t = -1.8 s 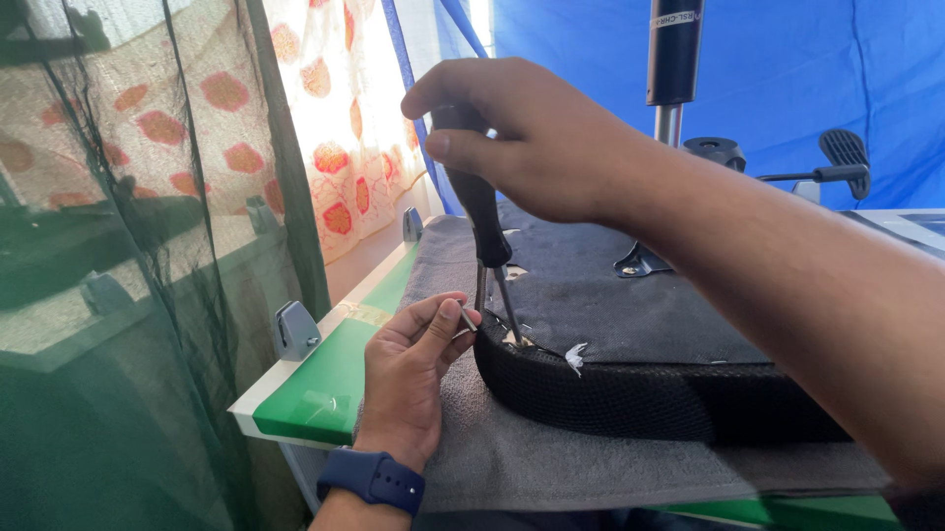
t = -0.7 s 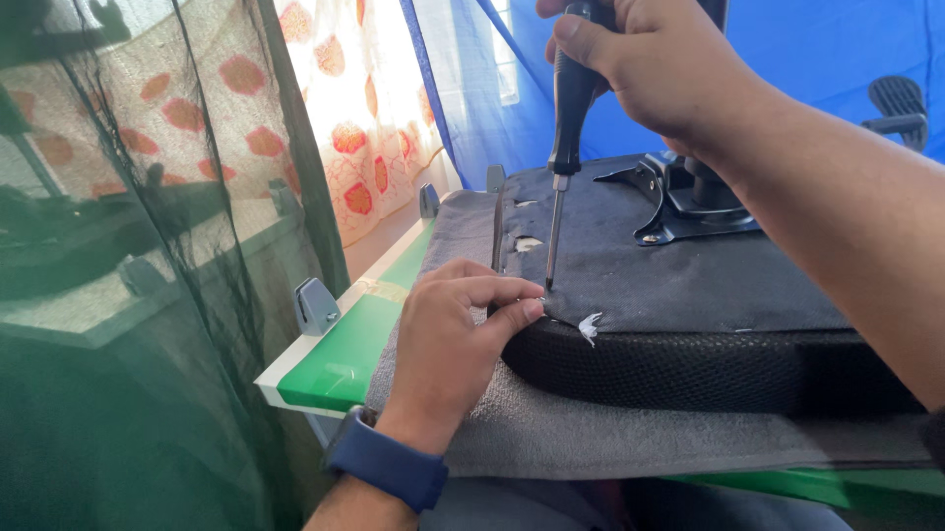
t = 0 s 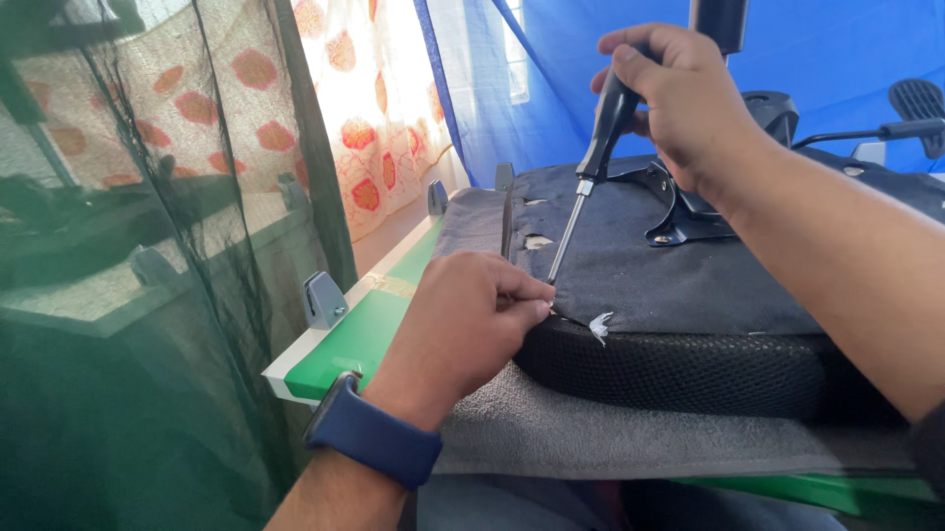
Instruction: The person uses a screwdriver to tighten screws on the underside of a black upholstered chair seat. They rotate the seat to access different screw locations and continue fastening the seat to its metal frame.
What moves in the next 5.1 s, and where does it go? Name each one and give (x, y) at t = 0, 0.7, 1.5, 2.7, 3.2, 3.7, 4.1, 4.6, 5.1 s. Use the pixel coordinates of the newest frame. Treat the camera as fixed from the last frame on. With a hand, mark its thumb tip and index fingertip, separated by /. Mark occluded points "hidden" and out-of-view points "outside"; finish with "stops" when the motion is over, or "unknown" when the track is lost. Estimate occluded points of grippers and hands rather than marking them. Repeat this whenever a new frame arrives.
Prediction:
black-handled screwdriver: (600, 149) (598, 165) (609, 154) (581, 126) (564, 129) (559, 132) (554, 134) (557, 138) (533, 144)
right hand: (617, 49)/(600, 48) (625, 74)/(606, 76) (642, 58)/(627, 52) (628, 6)/(588, 37) outside/(558, 26) (594, 3)/(554, 27) (583, 7)/(544, 33) (592, 14)/(557, 34) (544, 72)/(499, 55)

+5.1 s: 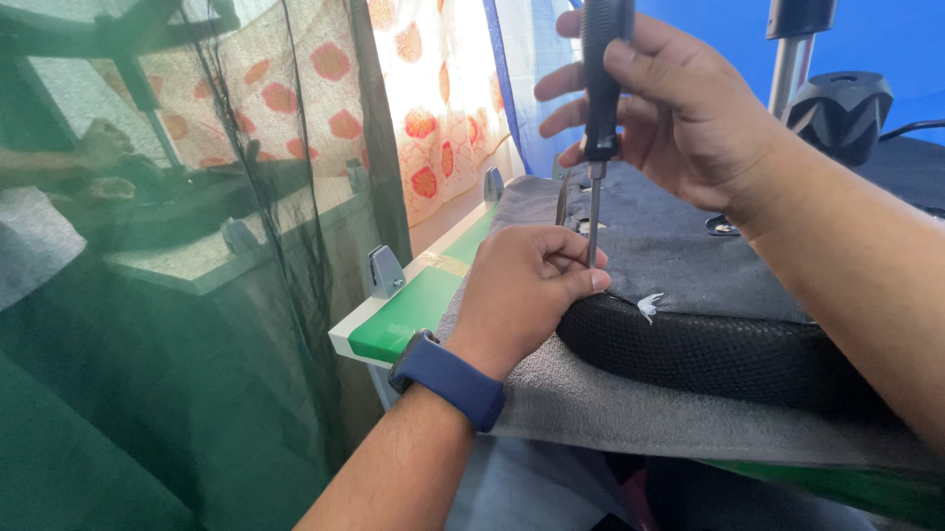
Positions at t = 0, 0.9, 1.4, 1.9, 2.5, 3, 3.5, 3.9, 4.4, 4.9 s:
black-handled screwdriver: (601, 124) (580, 129) (597, 126) (609, 124) (600, 128) (630, 135) (607, 133) (576, 139) (631, 138) (636, 150)
left hand: (601, 279)/(594, 263) (600, 273)/(599, 261) (607, 279)/(606, 262) (615, 274)/(602, 260) (619, 274)/(605, 266) (607, 274)/(612, 257) (601, 275)/(598, 257) (603, 282)/(591, 271) (608, 299)/(596, 289) (612, 302)/(596, 289)
right hand: (620, 50)/(573, 35) (607, 112)/(551, 101) (600, 130)/(553, 121) (607, 127)/(577, 126) (607, 139)/(583, 132) (639, 99)/(562, 104) (611, 135)/(576, 123) (573, 149)/(563, 153) (618, 114)/(606, 130) (631, 128)/(608, 144)

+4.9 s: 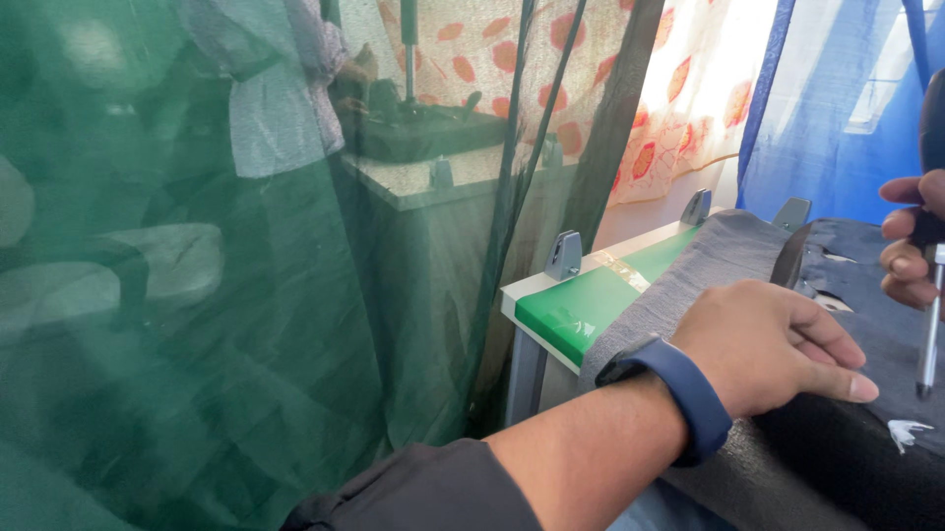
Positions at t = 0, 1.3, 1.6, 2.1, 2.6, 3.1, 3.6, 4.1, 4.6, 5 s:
black-handled screwdriver: (935, 221) outside outside outside outside outside outside outside outside outside
small metal screw: hidden (887, 368) (893, 370) (882, 370) (868, 375) stops
left hand: (868, 395)/(838, 370) (855, 363)/(859, 332) (879, 349)/(869, 315) (891, 325)/(910, 310) (900, 342)/(915, 331) (907, 337)/(893, 311) (910, 343)/(901, 316) (905, 341)/(906, 314) (894, 330)/(897, 310) (893, 324)/(900, 309)
right hand: (944, 193)/(892, 204) outside outside/(943, 176) outside/(921, 150) outside/(912, 177) (940, 224)/(938, 154) outside/(944, 164) outside/(944, 159) outside/(933, 157) outside

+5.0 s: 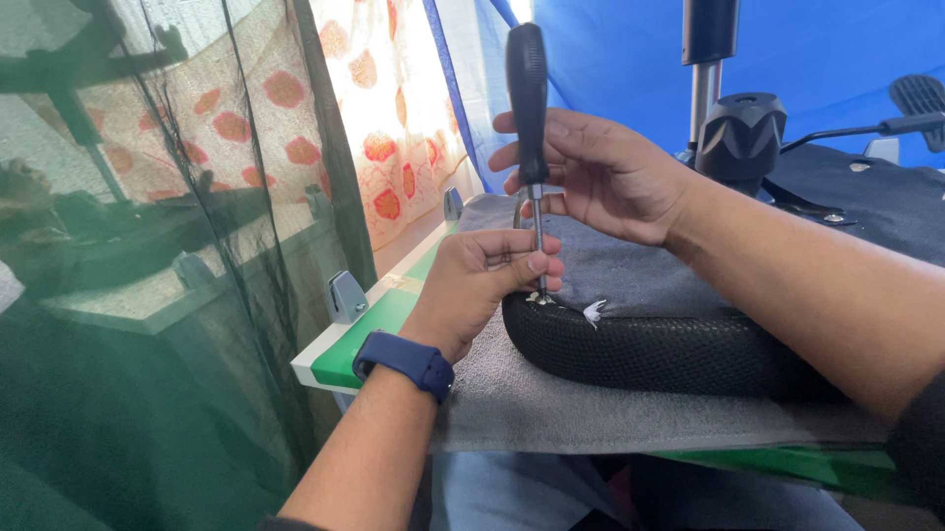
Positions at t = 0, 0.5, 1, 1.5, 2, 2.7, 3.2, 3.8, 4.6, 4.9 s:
black-handled screwdriver: (532, 159) (545, 150) (567, 148) (543, 154) (538, 158) (535, 156) (537, 147) (539, 148) (524, 155) (532, 150)
right hand: (550, 140)/(511, 130) (551, 152)/(518, 129) (532, 178)/(538, 151) (540, 178)/(525, 153) (549, 148)/(511, 142) (556, 144)/(511, 142) (545, 148)/(501, 144) (552, 150)/(506, 157) (552, 162)/(506, 154) (550, 161)/(516, 152)

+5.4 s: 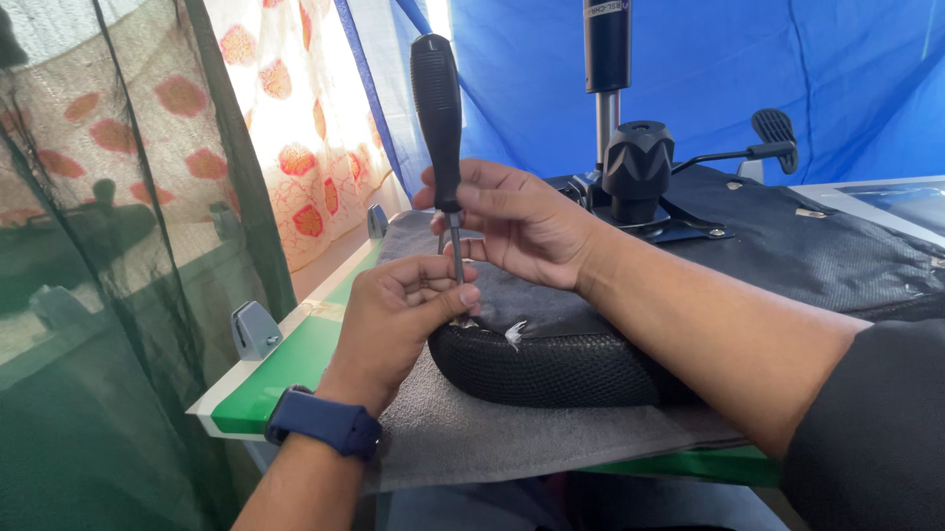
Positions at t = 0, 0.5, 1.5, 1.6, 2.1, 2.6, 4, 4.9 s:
right hand: (465, 186)/(428, 176) (451, 192)/(434, 188) (447, 201)/(441, 186) (452, 192)/(433, 182) (469, 174)/(410, 187) (464, 180)/(424, 184) (449, 199)/(442, 182) (466, 177)/(424, 177)

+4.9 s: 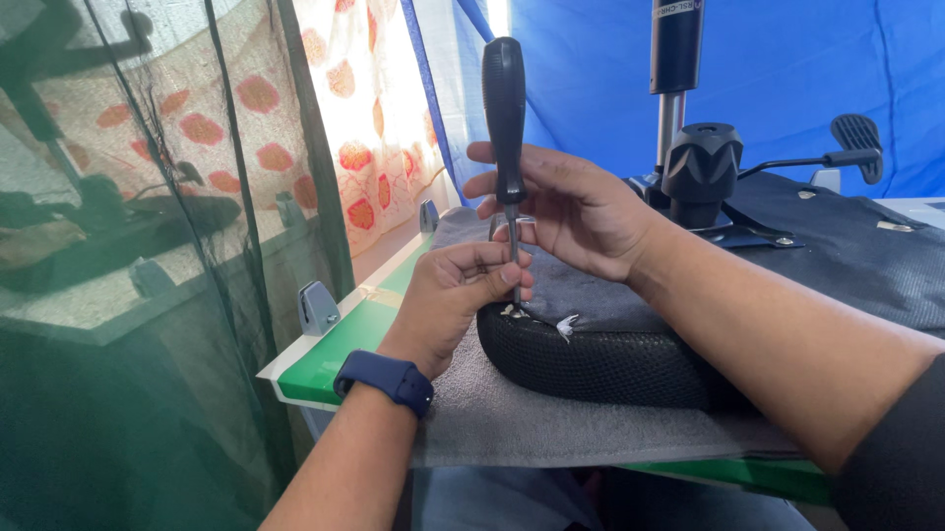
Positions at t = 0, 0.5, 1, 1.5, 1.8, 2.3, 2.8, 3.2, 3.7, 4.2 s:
black-handled screwdriver: (509, 174) (503, 177) (511, 171) (526, 177) (498, 177) (527, 169) (520, 168) (523, 178) (531, 170) (531, 174)
right hand: (530, 161)/(487, 161) (524, 165)/(492, 167) (511, 179)/(493, 163) (507, 191)/(522, 177) (529, 163)/(489, 162) (514, 183)/(495, 162) (504, 189)/(501, 161) (531, 157)/(498, 165) (546, 149)/(494, 156) (511, 182)/(503, 182)

